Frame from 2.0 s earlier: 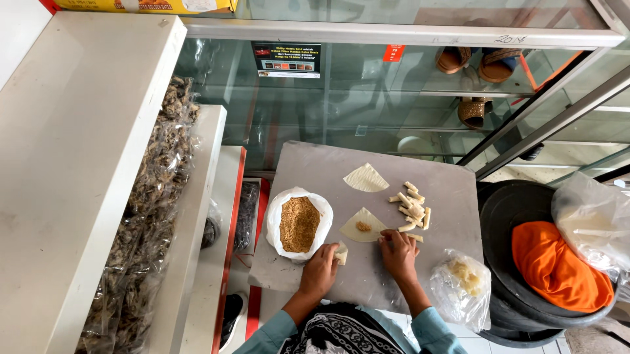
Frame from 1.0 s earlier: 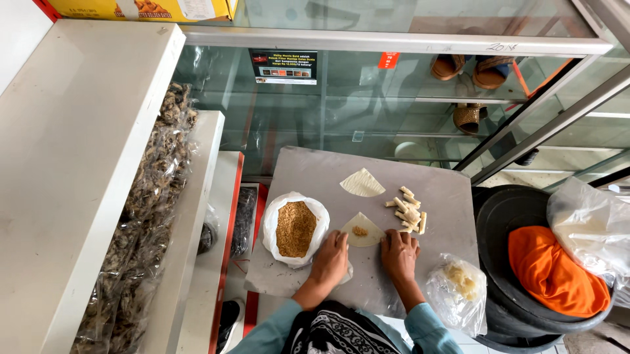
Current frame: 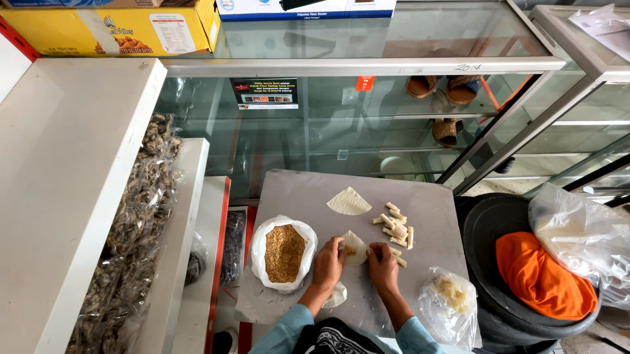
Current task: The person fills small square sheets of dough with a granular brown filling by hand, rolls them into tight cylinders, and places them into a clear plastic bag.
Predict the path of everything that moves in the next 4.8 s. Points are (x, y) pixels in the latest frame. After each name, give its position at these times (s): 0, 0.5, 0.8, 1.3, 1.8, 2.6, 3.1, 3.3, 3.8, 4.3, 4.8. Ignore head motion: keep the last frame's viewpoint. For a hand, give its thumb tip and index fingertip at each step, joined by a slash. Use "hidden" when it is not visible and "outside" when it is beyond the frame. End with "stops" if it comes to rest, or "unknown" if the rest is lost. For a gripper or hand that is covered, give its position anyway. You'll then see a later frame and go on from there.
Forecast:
left hand: (343, 250)/(341, 239) (353, 252)/(353, 242) (350, 253)/(353, 242) (352, 256)/(352, 247) (351, 255)/(352, 246) (350, 260)/(348, 249) (349, 267)/(350, 252) (347, 263)/(349, 252) (351, 258)/(347, 250) (348, 246)/(346, 244) (348, 243)/(343, 240)
right hand: (370, 251)/(372, 246) (367, 252)/(369, 246) (367, 252)/(369, 246) (366, 252)/(367, 246) (362, 252)/(363, 246) (356, 255)/(354, 250) (358, 263)/(355, 251) (356, 264)/(354, 251) (357, 252)/(354, 244) stops

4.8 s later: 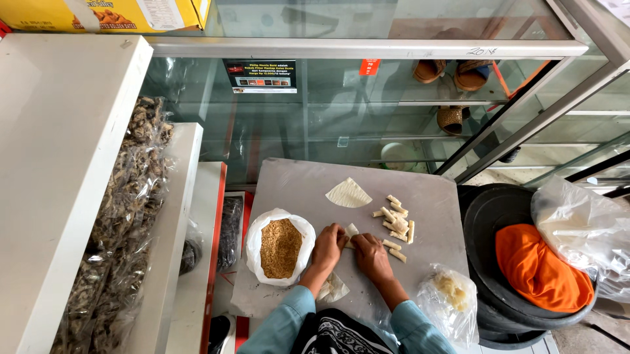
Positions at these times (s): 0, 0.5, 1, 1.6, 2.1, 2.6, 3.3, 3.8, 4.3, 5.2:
left hand: (346, 236)/(341, 233) (349, 242)/(347, 239) (346, 238)/(343, 238) (348, 238)/(346, 234) (345, 233)/(344, 234) (348, 235)/(345, 232) (348, 228)/(345, 227) (339, 226)/(340, 223) (335, 228)/(337, 223) (442, 328)/(422, 311)
right hand: (355, 245)/(353, 239) (355, 243)/(355, 239) (354, 241)/(355, 238) (354, 240)/(353, 236) (353, 241)/(355, 236) (354, 238)/(355, 233) (359, 235)/(354, 229) (356, 241)/(356, 220) (355, 244)/(355, 223) (354, 251)/(356, 230)

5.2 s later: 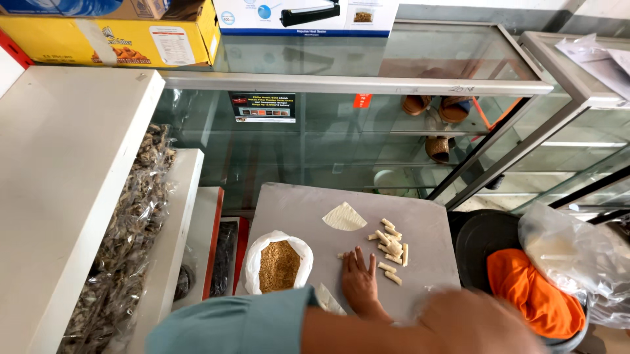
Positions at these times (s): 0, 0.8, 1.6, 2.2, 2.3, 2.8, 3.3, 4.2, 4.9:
dough wrapper with brown filling: (343, 256) (340, 249) (353, 264) (365, 297) (368, 296) (365, 295) (363, 294) (373, 297) (369, 293)
left hand: (427, 333)/(409, 320) (418, 352)/(411, 335) (339, 273)/(341, 262) (374, 300)/(370, 295) (378, 300)/(373, 294) (382, 293)/(376, 294) (369, 287)/(367, 290) (362, 288)/(368, 292) (364, 297)/(362, 292)
right hand: (347, 272)/(349, 251) (346, 258)/(346, 247) (359, 265)/(349, 268) (373, 307)/(370, 307) (375, 308)/(373, 306) (373, 309)/(376, 312) (374, 312)/(381, 308) (373, 305)/(380, 295) (376, 299)/(379, 295)

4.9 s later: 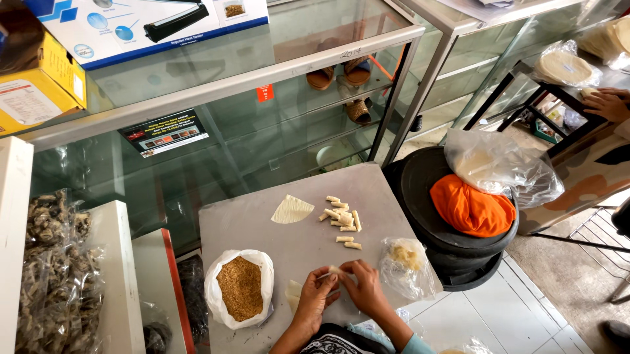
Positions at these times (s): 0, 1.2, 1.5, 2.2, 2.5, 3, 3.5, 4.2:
dough wrapper with brown filling: (336, 270) (351, 227) (356, 233) stops
thick pale dough roll: (345, 218) (342, 217) (323, 246) (309, 265) (307, 265) stops
left hand: (332, 276)/(329, 272) (305, 281)/(306, 279) (306, 266)/(315, 266) (303, 269)/(300, 264) (304, 268)/(302, 264) (303, 270)/(301, 263) (303, 266)/(302, 265) (306, 272)/(304, 268)
right hand: (342, 274)/(344, 269) (340, 227)/(342, 223) (330, 252)/(328, 247) (316, 275)/(310, 270) (315, 271)/(314, 260) (312, 269)/(312, 259) (314, 268)/(314, 265) (312, 272)/(309, 267)

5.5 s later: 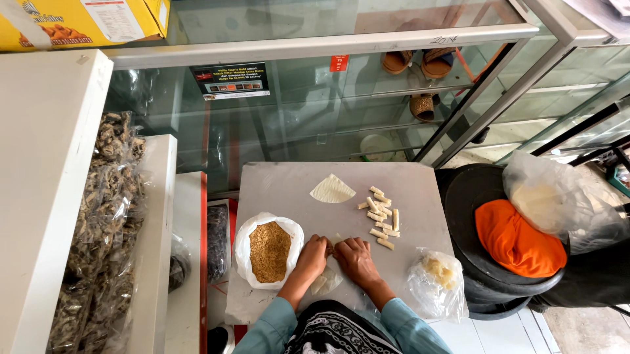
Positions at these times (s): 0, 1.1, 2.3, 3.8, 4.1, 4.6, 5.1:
right hand: (336, 255)/(338, 247) (337, 247)/(337, 241) (443, 286)/(446, 276) (436, 271)/(440, 273) (422, 264)/(426, 262) (354, 249)/(342, 237) (356, 252)/(349, 239)

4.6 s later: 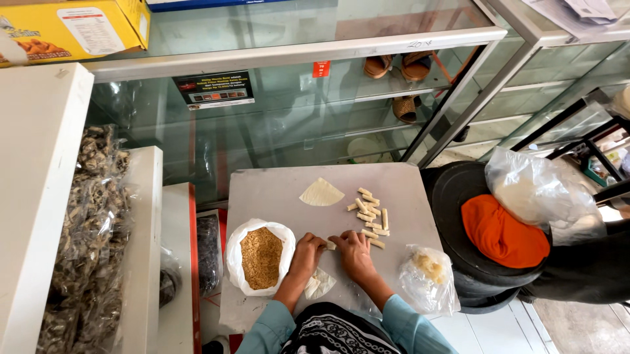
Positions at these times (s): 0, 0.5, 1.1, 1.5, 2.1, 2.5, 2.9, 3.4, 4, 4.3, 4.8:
right hand: (344, 249)/(331, 238) (346, 252)/(338, 239) (344, 250)/(334, 239) (385, 263)/(384, 245) (415, 284)/(414, 272) (418, 283)/(417, 278) (427, 287)/(424, 272) (426, 280)/(427, 271) (332, 256)/(331, 247) (333, 253)/(332, 247) (332, 249)/(333, 246)

